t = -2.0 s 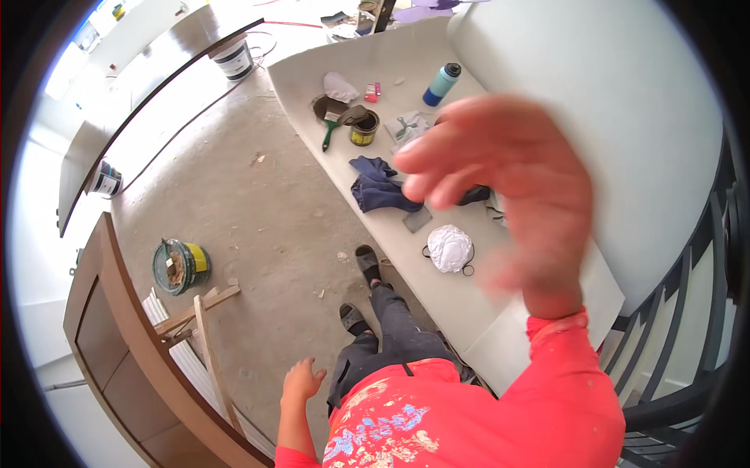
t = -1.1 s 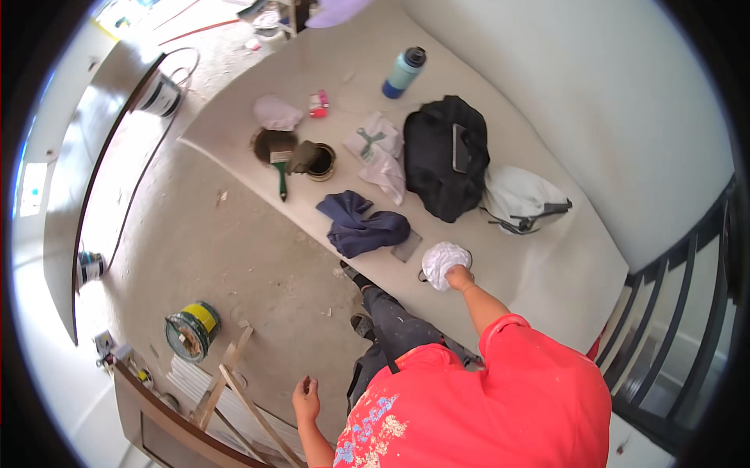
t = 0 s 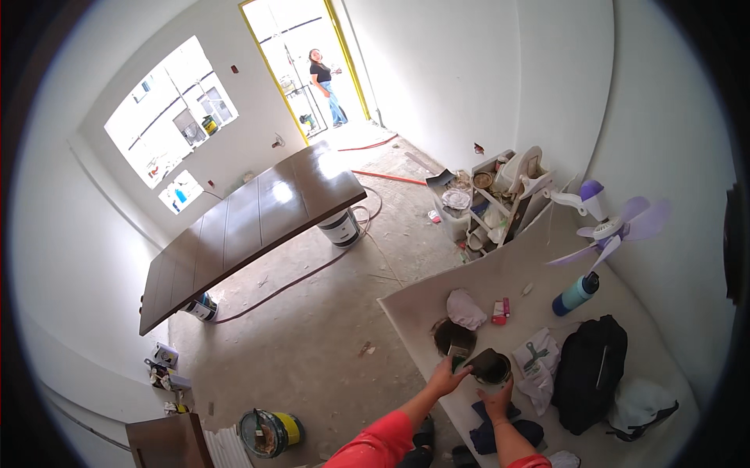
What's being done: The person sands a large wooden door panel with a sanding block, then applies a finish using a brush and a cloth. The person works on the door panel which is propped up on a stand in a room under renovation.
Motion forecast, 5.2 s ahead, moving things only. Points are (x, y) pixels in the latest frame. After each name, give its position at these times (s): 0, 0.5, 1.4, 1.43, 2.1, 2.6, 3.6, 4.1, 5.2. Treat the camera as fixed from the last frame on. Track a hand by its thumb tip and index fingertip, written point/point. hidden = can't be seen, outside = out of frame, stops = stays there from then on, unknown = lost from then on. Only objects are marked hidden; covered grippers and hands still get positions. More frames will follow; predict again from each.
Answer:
open tin can of wood stain: (493, 372) (494, 370) (493, 370) (492, 371) (481, 393) outside (267, 445) (227, 430) outside
folded brown-stained cloth pad: (480, 362) (481, 361) (477, 356) (469, 362) outside outside outside outside outside
left hand: (470, 367)/(453, 354) (481, 368)/(471, 366) (477, 365)/(472, 362) (469, 370)/(464, 366) outside outside outside outside outside
right hand: (477, 392)/(509, 371) (476, 382)/(503, 363) (476, 389)/(508, 368) (475, 387)/(506, 367) (470, 413)/(491, 376) outside (284, 465)/(264, 440) (242, 451)/(222, 426) outside

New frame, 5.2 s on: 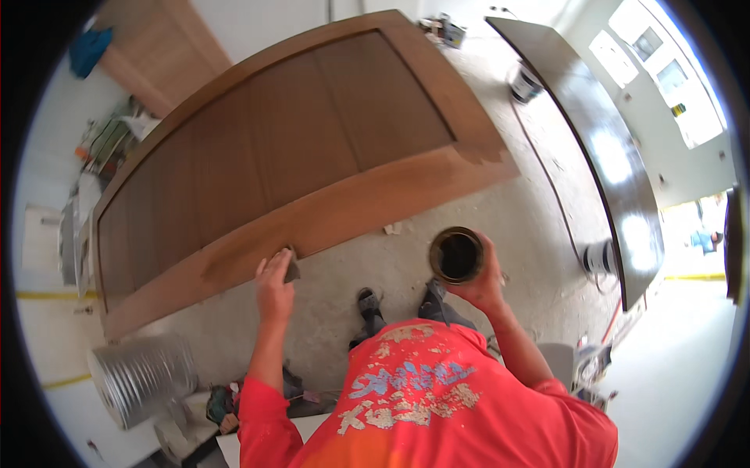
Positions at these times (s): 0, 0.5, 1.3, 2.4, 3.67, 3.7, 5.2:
open tin can of wood stain: (457, 255) (407, 251) (397, 244) (317, 270) (280, 299) (276, 300) (154, 326)
folded brown-stained cloth pad: (289, 266) (403, 273) (356, 261) (255, 296) (174, 289) (189, 283) (119, 323)
left hand: (289, 273)/(290, 253) (391, 275)/(404, 258) (365, 270)/(364, 249) (247, 294)/(252, 277) (181, 280)/(166, 279) (195, 275)/(178, 270) (122, 318)/(117, 320)
right hand: (445, 279)/(472, 234) (406, 275)/(423, 218) (405, 275)/(414, 209) (329, 298)/(320, 246) (274, 329)/(284, 293) (270, 332)/(280, 296) (158, 347)/(157, 321)

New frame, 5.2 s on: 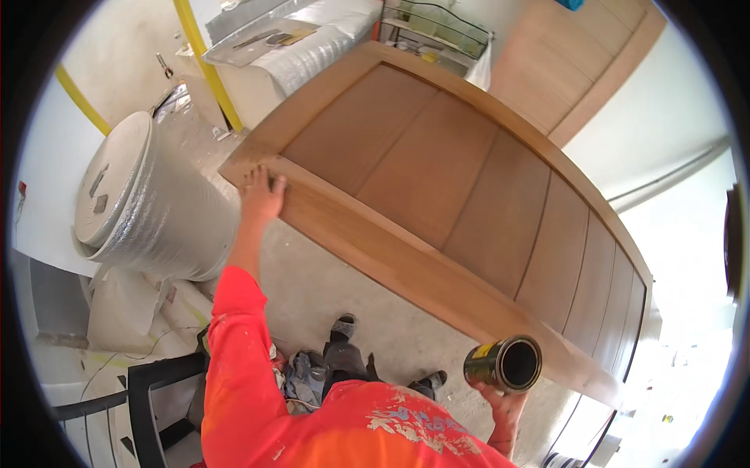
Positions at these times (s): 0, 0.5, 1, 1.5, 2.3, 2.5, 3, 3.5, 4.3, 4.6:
open tin can of wood stain: (504, 364) (457, 335) (459, 353) (450, 354) (449, 369) (453, 360) (461, 376) (475, 389) (489, 411) (485, 394)
folded brown-stained cloth pad: (268, 180) (254, 180) (249, 174) (323, 210) (295, 181) (397, 258) (325, 203) (431, 285) (488, 343) (308, 220)
left hand: (288, 186)/(268, 171) (266, 178)/(245, 163) (265, 172)/(240, 163) (338, 219)/(319, 184) (312, 185)/(291, 159) (402, 269)/(398, 227) (339, 213)/(326, 177) (437, 301)/(446, 262) (487, 364)/(503, 326) (318, 236)/(307, 199)
right hand: (477, 386)/(505, 358) (426, 359)/(458, 323) (425, 373)/(462, 341) (418, 371)/(448, 350) (413, 385)/(454, 364) (415, 377)/(462, 352) (424, 388)/(466, 369) (440, 396)/(483, 382) (459, 416)/(482, 407) (454, 401)/(480, 389)

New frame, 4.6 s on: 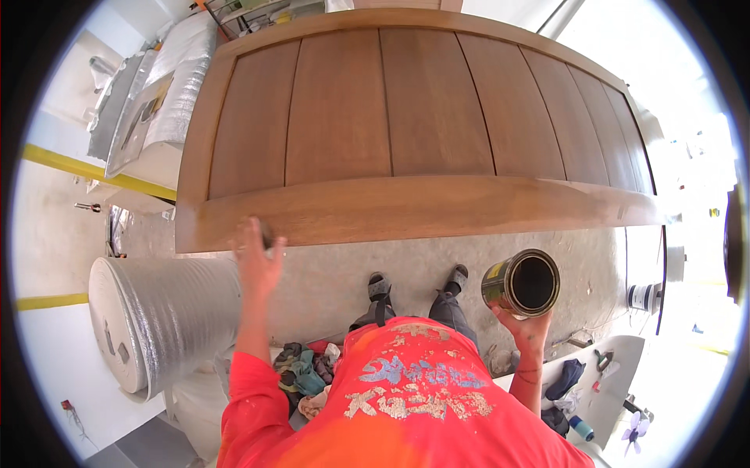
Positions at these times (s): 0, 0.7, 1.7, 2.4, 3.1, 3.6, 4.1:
open tin can of wood stain: (521, 284) (502, 262) (570, 336) (609, 301) (608, 302) (608, 323) (641, 317)
folded brown-stained cloth pad: (266, 235) (201, 245) (565, 198) (451, 214) (373, 209) (551, 202) (616, 200)
left hand: (283, 242)/(253, 219) (213, 238)/(189, 237) (576, 213)/(568, 174) (459, 224)/(451, 187) (391, 213)/(370, 188) (558, 221)/(555, 180) (621, 212)/(616, 182)
right hand: (496, 308)/(515, 282) (480, 291)/(502, 257) (549, 342)/(575, 332) (592, 310)/(606, 299) (591, 309)/(606, 302) (595, 323)/(609, 321) (630, 321)/(642, 315)

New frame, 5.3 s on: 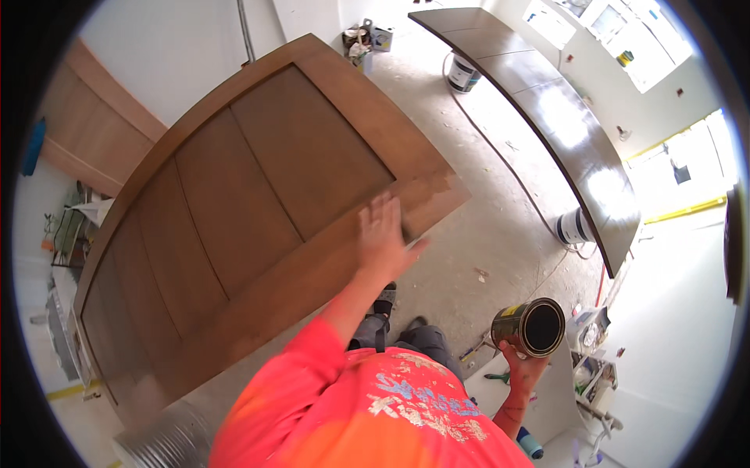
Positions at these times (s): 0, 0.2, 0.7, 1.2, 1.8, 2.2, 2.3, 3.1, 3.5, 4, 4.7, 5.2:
open tin can of wood stain: (530, 328) (523, 293) (550, 252) (542, 224) (570, 256) (565, 256) (564, 255) (532, 262) (454, 317) (399, 353) (221, 392) (163, 419)
folded brown-stained cloth pad: (402, 232) (287, 310) (455, 193) (301, 322) (427, 221) (428, 213) (423, 217) (352, 271) (196, 389) (343, 284) (167, 402) (144, 419)
left hand: (418, 241)/(385, 201) (310, 304)/(271, 282) (476, 205)/(439, 170) (323, 317)/(285, 306) (431, 227)/(428, 200) (422, 218)/(412, 196) (382, 243)/(367, 224) (360, 275)/(341, 260) (201, 384)/(189, 383) (356, 296)/(344, 272) (173, 405)/(162, 402) (147, 419)/(140, 417)
right hand: (501, 344)/(527, 324) (501, 315)/(522, 292) (533, 276)/(548, 246) (534, 251)/(538, 223) (556, 277)/(565, 254) (552, 278)/(560, 252) (552, 278)/(559, 253) (523, 292)/(530, 249) (446, 349)/(448, 303) (394, 386)/(394, 332) (241, 419)/(218, 379) (177, 442)/(162, 404)

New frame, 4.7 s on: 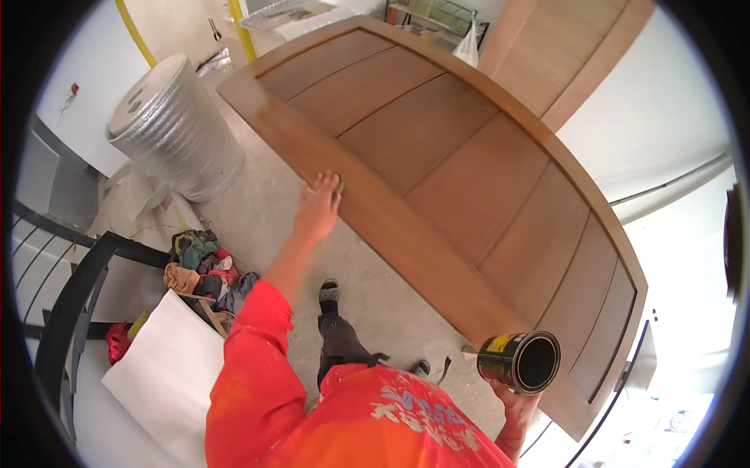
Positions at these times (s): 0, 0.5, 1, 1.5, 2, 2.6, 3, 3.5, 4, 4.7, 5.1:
open tin can of wood stain: (519, 360) (426, 252) (360, 171) (291, 128) (286, 145) (328, 256) (378, 396) (390, 467) outside outside outside
folded brown-stained cloth pad: (337, 187) (261, 120) (234, 97) (222, 83) (243, 81) (299, 122) (388, 198) (508, 318) (572, 391) (591, 393) (526, 317)
left hand: (338, 199)/(334, 178) (263, 126)/(261, 113) (234, 101)/(234, 92) (218, 80)/(219, 89) (240, 85)/(244, 77) (296, 129)/(303, 114) (379, 207)/(395, 186) (489, 315)/(513, 300) (564, 392)/(582, 386) (585, 390)/(597, 395) (519, 309)/(537, 324)
right hand: (490, 384)/(522, 351) (385, 274)/(436, 244) (320, 192)/(371, 172) (257, 139)/(307, 132) (254, 153)/(301, 148) (289, 250)/(341, 257) (341, 381)/(380, 390) (371, 444)/(397, 464) outside outside outside

